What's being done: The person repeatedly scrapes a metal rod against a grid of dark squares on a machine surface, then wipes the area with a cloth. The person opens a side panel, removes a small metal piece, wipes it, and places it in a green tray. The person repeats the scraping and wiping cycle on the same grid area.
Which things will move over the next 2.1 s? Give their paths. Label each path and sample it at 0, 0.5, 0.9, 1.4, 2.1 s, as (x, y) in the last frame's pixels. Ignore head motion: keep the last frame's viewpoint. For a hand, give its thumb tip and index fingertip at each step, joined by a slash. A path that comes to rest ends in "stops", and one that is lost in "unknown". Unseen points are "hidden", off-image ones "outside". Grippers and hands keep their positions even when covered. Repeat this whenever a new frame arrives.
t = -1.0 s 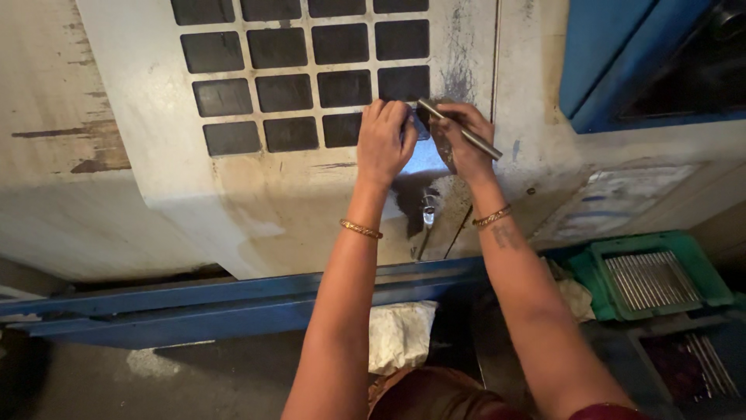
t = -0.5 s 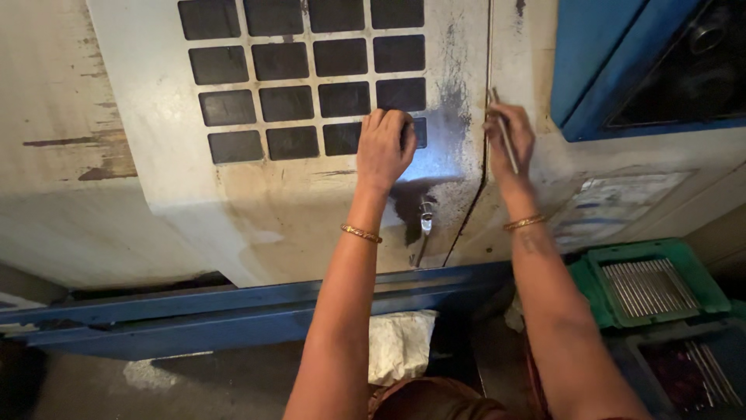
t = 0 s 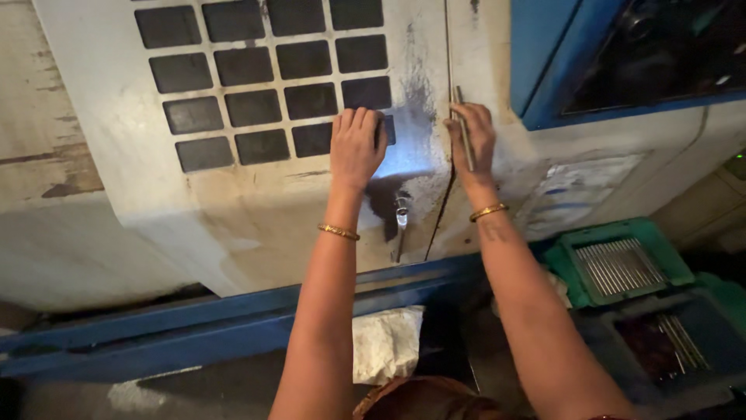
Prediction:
left hand: (382, 125)/(378, 117) (388, 122)/(383, 89) (386, 122)/(382, 89) (382, 122)/(378, 88) (378, 124)/(375, 90)
right hand: (445, 119)/(453, 106) (435, 120)/(447, 100) (439, 119)/(447, 102) (437, 131)/(444, 109) (435, 133)/(440, 112)

